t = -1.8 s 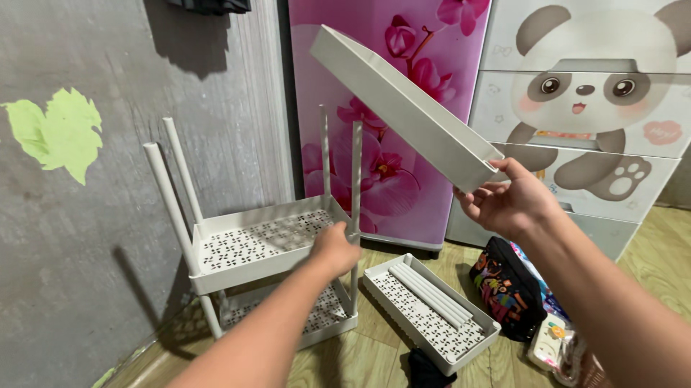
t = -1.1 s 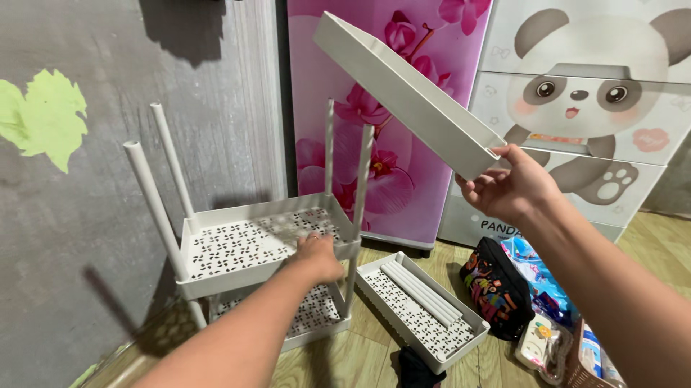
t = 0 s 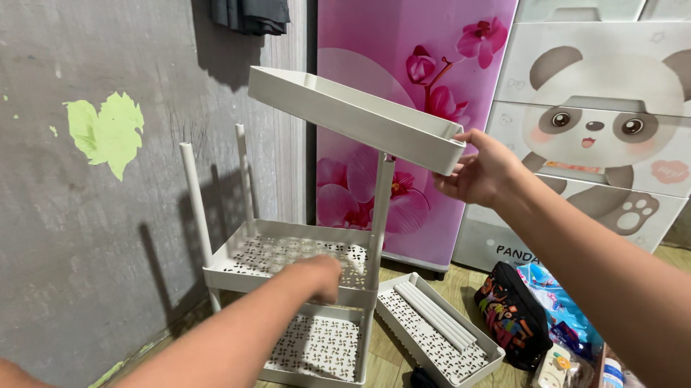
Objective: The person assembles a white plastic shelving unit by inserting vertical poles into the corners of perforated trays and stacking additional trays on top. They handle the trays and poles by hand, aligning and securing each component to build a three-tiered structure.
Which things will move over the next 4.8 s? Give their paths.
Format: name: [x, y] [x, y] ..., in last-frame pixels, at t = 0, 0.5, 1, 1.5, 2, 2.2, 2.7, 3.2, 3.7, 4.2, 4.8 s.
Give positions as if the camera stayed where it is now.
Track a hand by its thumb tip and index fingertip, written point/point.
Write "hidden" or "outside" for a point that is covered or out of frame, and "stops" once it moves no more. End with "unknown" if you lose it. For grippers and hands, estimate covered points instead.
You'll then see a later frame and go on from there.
white perforated plastic tray: [356, 119] [326, 114] [297, 132] [297, 126] [302, 128] [303, 130] [305, 131] [307, 132] [313, 134] [312, 135] [307, 135]
white two-tier shelf frame with poles: [297, 264] [307, 263] [307, 263] [307, 262] [308, 260] [311, 261] [316, 260] [322, 261] [332, 257] [337, 258] [331, 258]
left hand: [325, 295]/[330, 286] [358, 157]/[376, 132] [332, 155]/[359, 128] [326, 149]/[348, 128] [330, 156]/[352, 132] [365, 172]/[398, 115] [385, 168]/[403, 131] [386, 168]/[404, 136] [385, 163]/[407, 136] [390, 167]/[407, 136] [392, 178]/[405, 136]
right hand: [456, 138]/[438, 158] [423, 131]/[401, 144] [401, 123]/[378, 150] [385, 191]/[373, 189] [381, 192]/[372, 197] [380, 190]/[370, 196] [373, 189]/[370, 200] [369, 196]/[384, 208] [370, 196]/[379, 211] [377, 183]/[372, 207] [369, 196]/[370, 209]

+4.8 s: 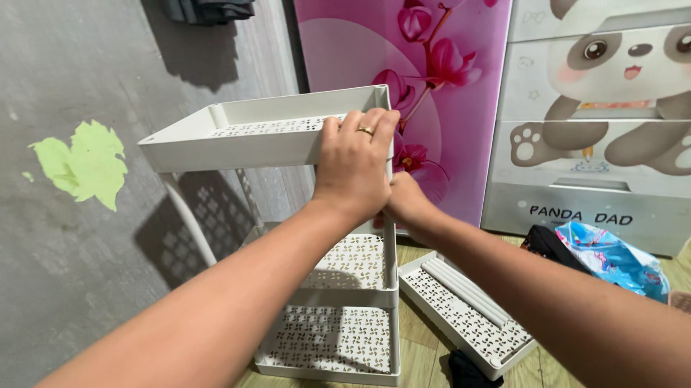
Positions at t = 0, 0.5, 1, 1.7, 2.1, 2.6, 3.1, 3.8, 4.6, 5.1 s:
white perforated plastic tray: [274, 131] [267, 126] [279, 121] [272, 126] [268, 126] [262, 125] [262, 127] [289, 124] [301, 134] [303, 134]
white two-tier shelf frame with poles: [333, 266] [300, 267] [302, 267] [297, 274] [293, 278] [295, 280] [301, 273] [317, 273] [335, 270] [336, 270]
left hand: [387, 166]/[393, 113] [276, 160]/[297, 114] [168, 187]/[178, 133] [150, 188]/[167, 148] [204, 192]/[219, 136] [339, 175]/[344, 119] [328, 159]/[350, 119] [366, 169]/[370, 116] [360, 168]/[373, 127] [362, 172]/[372, 128]
right hand: [367, 187]/[370, 203] [366, 200]/[377, 210] [394, 174]/[393, 183] [400, 178]/[400, 175] [398, 181]/[396, 176] [370, 203]/[366, 200] [345, 199]/[342, 200] [355, 181]/[351, 191] [357, 181]/[362, 200] [353, 180]/[351, 195]

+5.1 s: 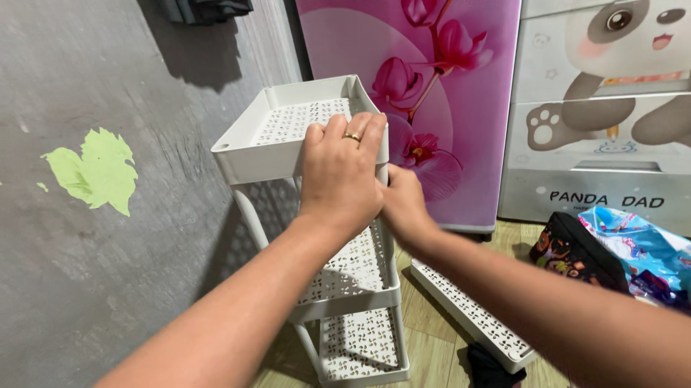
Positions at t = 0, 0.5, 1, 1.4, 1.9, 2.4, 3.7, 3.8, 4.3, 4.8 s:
white perforated plastic tray: [302, 127] [296, 127] [293, 124] [275, 128] [298, 121] [290, 120] [258, 136] [261, 136] [257, 143] [250, 150]
white two-tier shelf frame with poles: [345, 272] [345, 273] [345, 278] [323, 286] [332, 270] [320, 279] [328, 277] [331, 275] [338, 275] [343, 273]
left hand: [369, 165]/[378, 117] [367, 159]/[376, 116] [359, 163]/[372, 116] [354, 186]/[361, 110] [244, 194]/[259, 135] [337, 181]/[340, 125] [380, 153]/[388, 99] [386, 161]/[391, 103] [389, 156]/[395, 109] [383, 155]/[390, 111]
right hand: [360, 173]/[358, 189] [360, 170]/[360, 189] [359, 181]/[358, 191] [368, 198]/[382, 200] [401, 170]/[406, 174] [411, 182]/[410, 184] [378, 172]/[374, 178] [373, 171]/[372, 179] [373, 166]/[378, 186] [372, 167]/[384, 189]

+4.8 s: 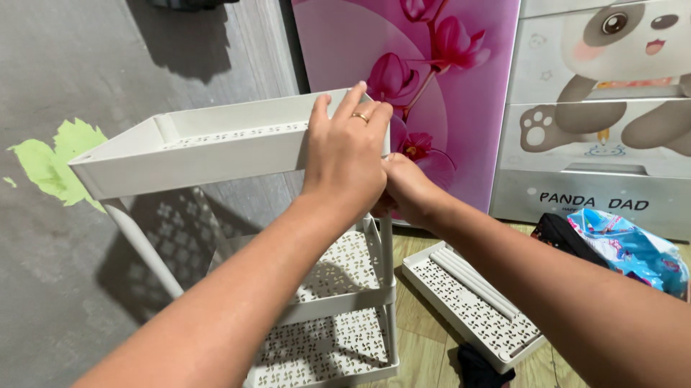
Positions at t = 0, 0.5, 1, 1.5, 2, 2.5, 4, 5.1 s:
white perforated plastic tray: [235, 142] [233, 140] [225, 140] [218, 143] [224, 140] [221, 142] [230, 134] [254, 124]
white two-tier shelf frame with poles: [329, 275] [319, 279] [270, 291] [269, 292] [270, 292] [269, 292] [289, 286] [300, 292]
left hand: [375, 153]/[384, 108] [367, 178]/[374, 108] [372, 185]/[365, 106] [384, 159]/[370, 111] [372, 190]/[369, 104] [379, 191]/[368, 109] [335, 139]/[310, 129] [297, 130]/[306, 119]
right hand: [364, 166]/[375, 189] [385, 143]/[373, 158] [379, 105]/[335, 157] [376, 107]/[339, 149] [392, 101]/[357, 171] [381, 110]/[340, 168] [435, 207]/[444, 170] [404, 182]/[412, 135]

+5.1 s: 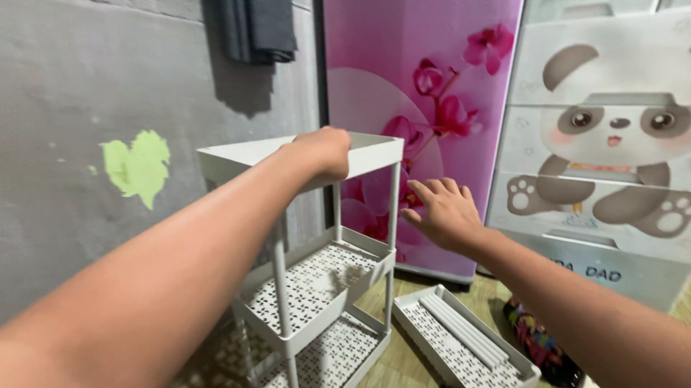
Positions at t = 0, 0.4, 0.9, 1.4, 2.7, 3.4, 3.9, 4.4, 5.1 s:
white perforated plastic tray: [302, 158] [301, 163] [301, 164] [332, 160] [332, 163] [333, 162] [336, 164] [335, 162] [350, 159]
white two-tier shelf frame with poles: [315, 286] [306, 292] [307, 289] [333, 286] [346, 284] [341, 286] [342, 283] [337, 286] [341, 278]
left hand: [332, 167]/[337, 160] [262, 215]/[274, 178] [332, 203]/[325, 172] [387, 200]/[381, 159] [385, 235]/[390, 156] [383, 217]/[392, 157] [385, 226]/[391, 161] [374, 218]/[392, 158] [312, 200]/[331, 158]
right hand: [403, 214]/[412, 181] [387, 204]/[398, 169] [372, 190]/[387, 172] [405, 144]/[371, 199] [409, 158]/[365, 201] [402, 161]/[361, 189] [403, 156]/[364, 192] [403, 158]/[365, 186] [438, 154]/[426, 176]

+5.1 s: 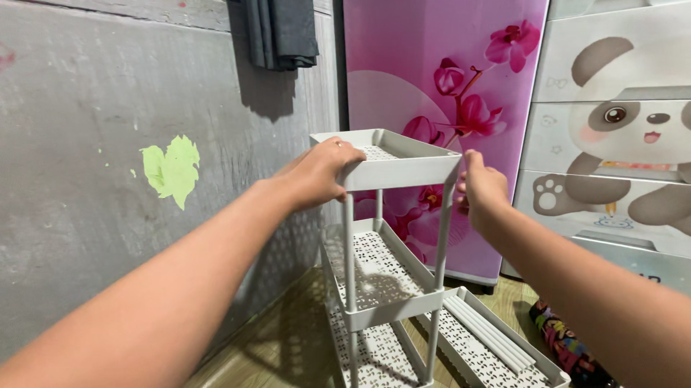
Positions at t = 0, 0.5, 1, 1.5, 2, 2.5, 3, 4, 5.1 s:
white perforated plastic tray: [383, 157] [376, 154] [375, 153] [378, 158] [376, 159] [362, 158] [360, 155] [345, 164] [345, 164]
white two-tier shelf frame with poles: [376, 275] [379, 274] [379, 269] [382, 274] [378, 274] [366, 272] [365, 263] [350, 261] [350, 261]
left hand: [346, 198]/[364, 156] [408, 212]/[417, 148] [397, 204]/[414, 158] [418, 212]/[419, 157] [409, 226]/[399, 158] [412, 207]/[409, 158] [428, 217]/[421, 153] [436, 234]/[443, 184] [469, 332]/[472, 304]
right hand: [470, 151]/[457, 174] [425, 151]/[392, 202] [420, 153]/[389, 189] [443, 180]/[420, 210] [436, 156]/[403, 196] [430, 157]/[407, 188] [476, 197]/[466, 214] [547, 288]/[542, 291] outside

